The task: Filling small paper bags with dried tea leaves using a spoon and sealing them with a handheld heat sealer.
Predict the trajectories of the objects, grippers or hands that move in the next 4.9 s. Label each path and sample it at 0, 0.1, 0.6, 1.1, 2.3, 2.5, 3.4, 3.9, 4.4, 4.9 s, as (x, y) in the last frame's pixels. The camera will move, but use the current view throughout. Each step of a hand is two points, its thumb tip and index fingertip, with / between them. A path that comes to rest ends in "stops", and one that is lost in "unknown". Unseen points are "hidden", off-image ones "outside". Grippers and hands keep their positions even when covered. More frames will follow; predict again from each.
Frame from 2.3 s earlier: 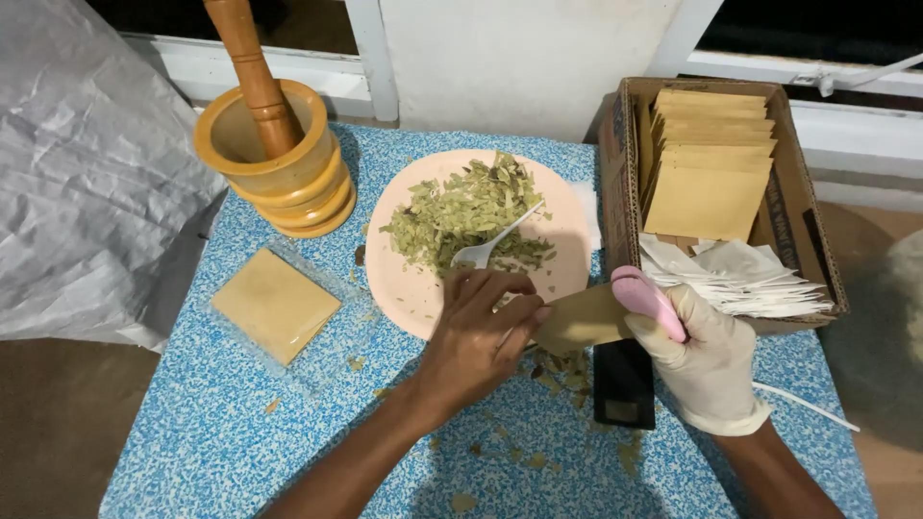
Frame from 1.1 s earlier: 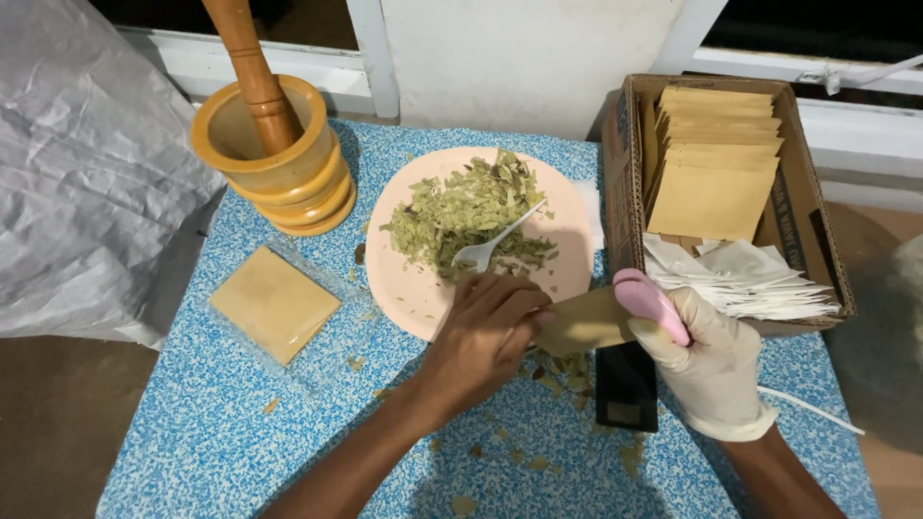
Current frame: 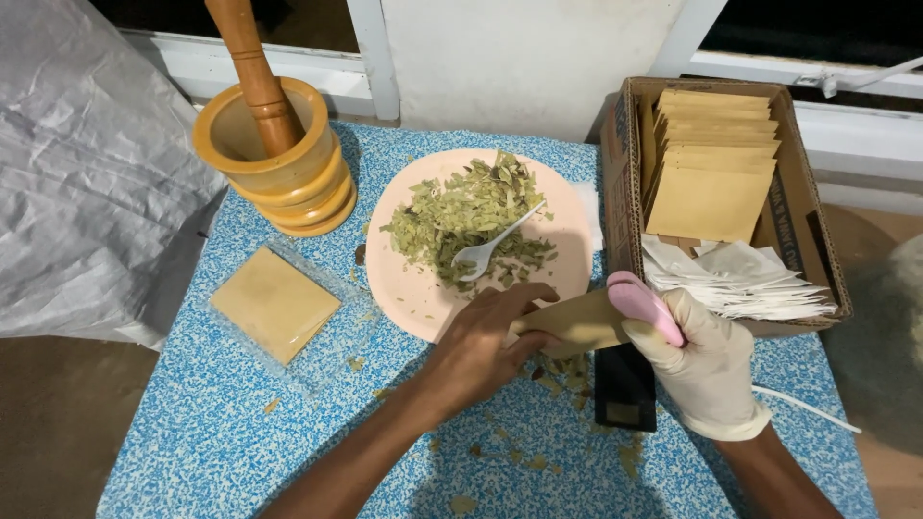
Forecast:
left hand: (543, 342)/(547, 296) (547, 342)/(548, 299) (535, 317)/(536, 302) (536, 314)/(532, 310) (534, 311)/(525, 304) (532, 308)/(527, 303) (539, 313)/(529, 304) (540, 314)/(529, 304) (538, 315)/(528, 305) (554, 341)/(547, 313)
right hand: (628, 316)/(667, 344) (628, 320)/(665, 339) (630, 312)/(639, 322) (631, 312)/(638, 315) (648, 308)/(670, 332) (649, 306)/(680, 339) (643, 301)/(662, 330) (644, 305)/(670, 335) (639, 308)/(637, 287) (618, 317)/(671, 347)

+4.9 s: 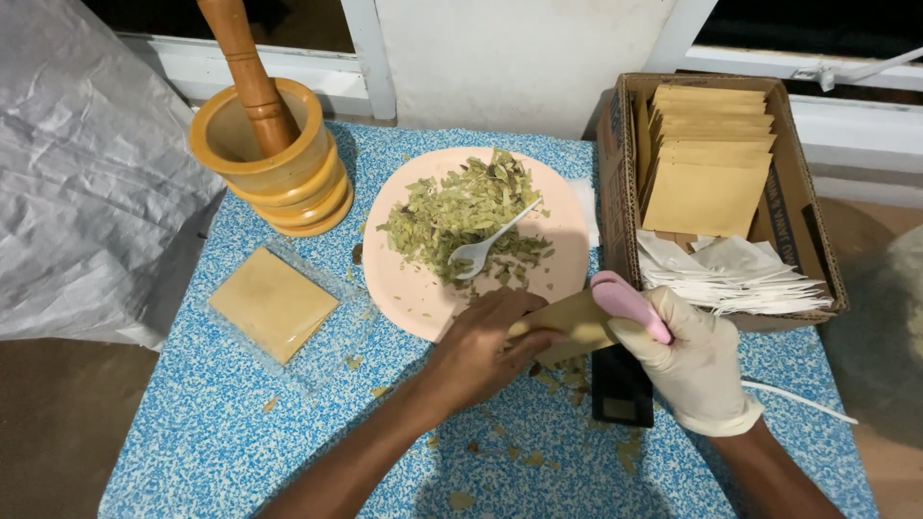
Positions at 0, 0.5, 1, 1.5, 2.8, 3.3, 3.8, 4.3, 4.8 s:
pink handheld heat sealer: (645, 314) (633, 322) (627, 327) (644, 317) (639, 320) (638, 320) (638, 320) (633, 320) (687, 296)
brown paper sachet: (565, 327) (556, 332) (553, 339) (570, 326) (569, 326) (569, 326) (569, 326) (564, 328) (569, 306)
left hand: (550, 338)/(543, 310) (547, 348)/(553, 309) (559, 343)/(556, 317) (528, 325)/(543, 304) (538, 320)/(545, 303) (541, 321)/(549, 303) (539, 323)/(546, 304) (546, 324)/(546, 311) (531, 302)/(530, 295)
right hand: (614, 314)/(666, 343) (606, 336)/(621, 325) (596, 340)/(626, 333) (612, 315)/(667, 346) (609, 326)/(650, 346) (613, 325)/(660, 348) (610, 326)/(658, 348) (609, 324)/(628, 323) (645, 310)/(665, 290)

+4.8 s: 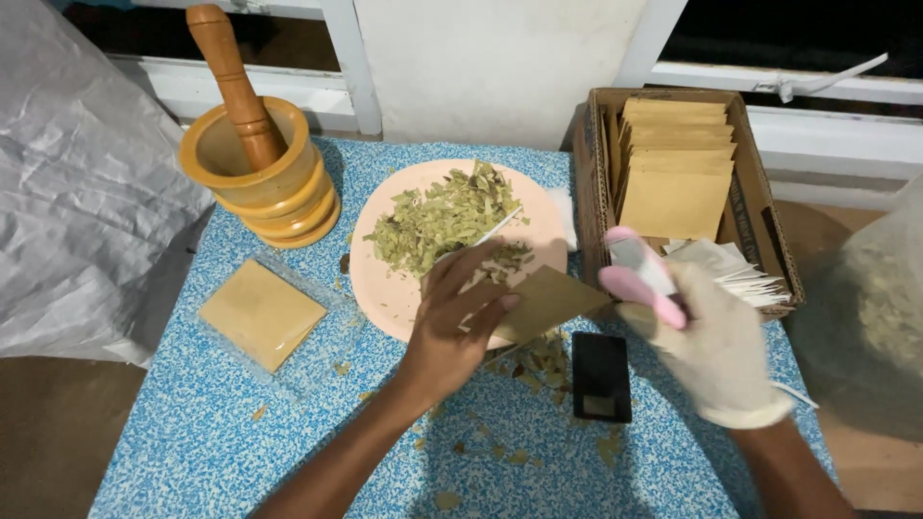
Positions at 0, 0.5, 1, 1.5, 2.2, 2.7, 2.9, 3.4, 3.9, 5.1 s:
pink handheld heat sealer: (656, 291) (719, 394) (713, 404) (729, 407) stops
brown paper sachet: (547, 303) (542, 294) (538, 288) (539, 282) (671, 168) (664, 104) (684, 95) (664, 121) (635, 128) (614, 148)
left hand: (511, 301)/(509, 293) (501, 291)/(503, 284) (494, 285)/(502, 281) (494, 276)/(504, 264) (644, 164)/(642, 161) (655, 108)/(650, 130) (677, 117)/(669, 141) (620, 172)/(614, 141) (611, 171)/(613, 168) (621, 162)/(621, 155)
right hand: (619, 306)/(638, 287) (702, 395)/(688, 336) (678, 419)/(694, 347) (617, 376)/(645, 283) (685, 165)/(677, 139) (617, 187)/(668, 129) (626, 177)/(662, 148) (641, 175)/(680, 157) (622, 172)/(645, 143) (617, 190)/(622, 138)

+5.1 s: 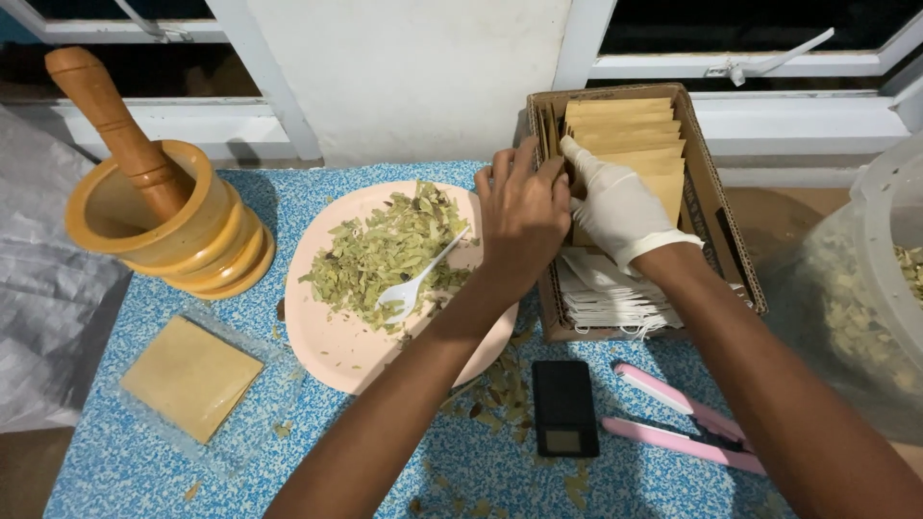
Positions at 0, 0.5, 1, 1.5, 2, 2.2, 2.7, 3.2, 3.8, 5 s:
white tea bag: hidden hidden hidden hidden (581, 250) (542, 249) (446, 321) (452, 364) (455, 357) (451, 339)
left hand: (560, 175)/(559, 166) (512, 183)/(519, 165) (534, 256)/(553, 238) (577, 265)/(579, 270) (573, 256)/(572, 191) (545, 265)/(550, 239) (443, 343)/(454, 324) (448, 380)/(442, 359) (435, 368)/(431, 368) (426, 362)/(418, 371)
right hand: (566, 200)/(566, 144) (573, 219)/(583, 145) (567, 270)/(558, 231) (600, 272)/(593, 266) (598, 238)/(605, 237) (558, 236)/(555, 206) (456, 331)/(443, 276) (458, 373)/(462, 323) (439, 403)/(441, 367) (451, 384)/(453, 368)

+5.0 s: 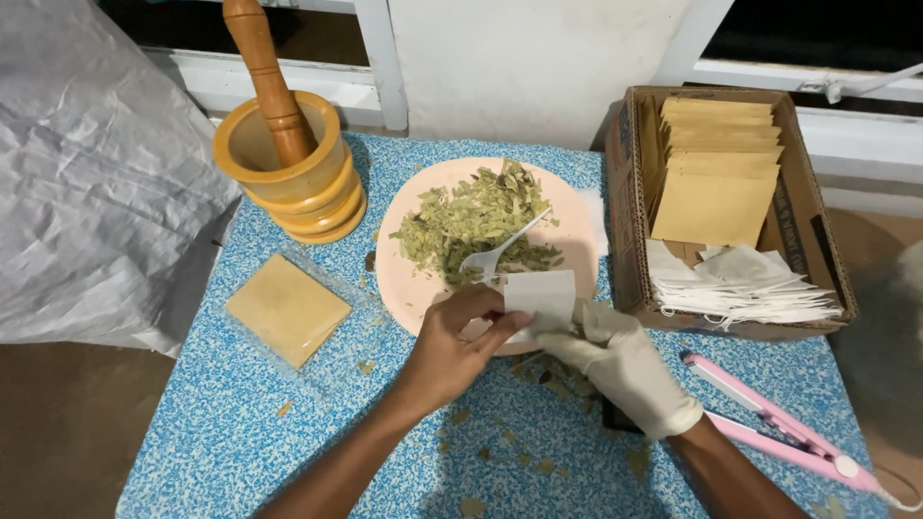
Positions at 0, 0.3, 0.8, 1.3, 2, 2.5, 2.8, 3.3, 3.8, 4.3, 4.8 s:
white tea bag: (539, 301) (542, 303) (547, 295) (544, 300) (559, 303) (554, 339) (558, 343) (552, 344) (556, 346) (572, 335) (556, 334)
left hand: (521, 316)/(510, 325) (526, 325)/(513, 332) (540, 331)/(527, 322) (527, 326)/(522, 321) (526, 328)/(523, 322) (528, 327)/(521, 324) (529, 326)/(506, 310) (537, 328)/(523, 329) (530, 317)/(526, 320) (537, 343)/(537, 349) (541, 334)/(532, 320)
right hand: (532, 344)/(532, 332) (522, 335)/(526, 317) (531, 319)/(533, 306) (520, 320)/(528, 304) (515, 326)/(535, 323) (521, 334)/(531, 331) (542, 325)/(546, 318) (535, 341)/(539, 318) (546, 332)/(552, 309) (575, 302)/(581, 286) (547, 319)/(555, 310)

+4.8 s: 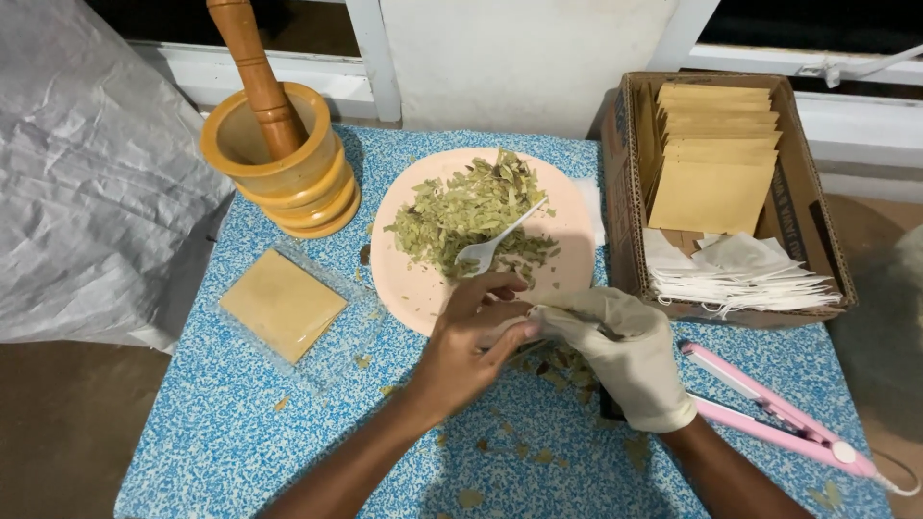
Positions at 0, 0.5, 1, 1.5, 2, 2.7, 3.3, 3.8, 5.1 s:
pink handheld heat sealer: (770, 417) (770, 417) (770, 417) (770, 417) (770, 417) (770, 417) (742, 402) (753, 403) (599, 317)
white tea bag: (552, 326) (548, 327) (550, 334) (550, 333) (549, 334) (556, 318) (559, 313) (558, 314) (556, 306)
left hand: (537, 326)/(528, 312) (542, 331)/(538, 327) (537, 336)/(534, 341) (535, 329)/(538, 327) (539, 331)/(540, 322) (522, 327)/(527, 312) (522, 322)/(525, 310) (521, 322)/(524, 312) (518, 313)/(522, 305)
right hand: (543, 311)/(551, 302) (536, 317)/(552, 296) (530, 323)/(543, 302) (531, 322)/(541, 308) (542, 322)/(549, 304) (612, 339)/(604, 281) (702, 431)/(741, 334) (710, 423)/(702, 346) (564, 354)/(609, 263)

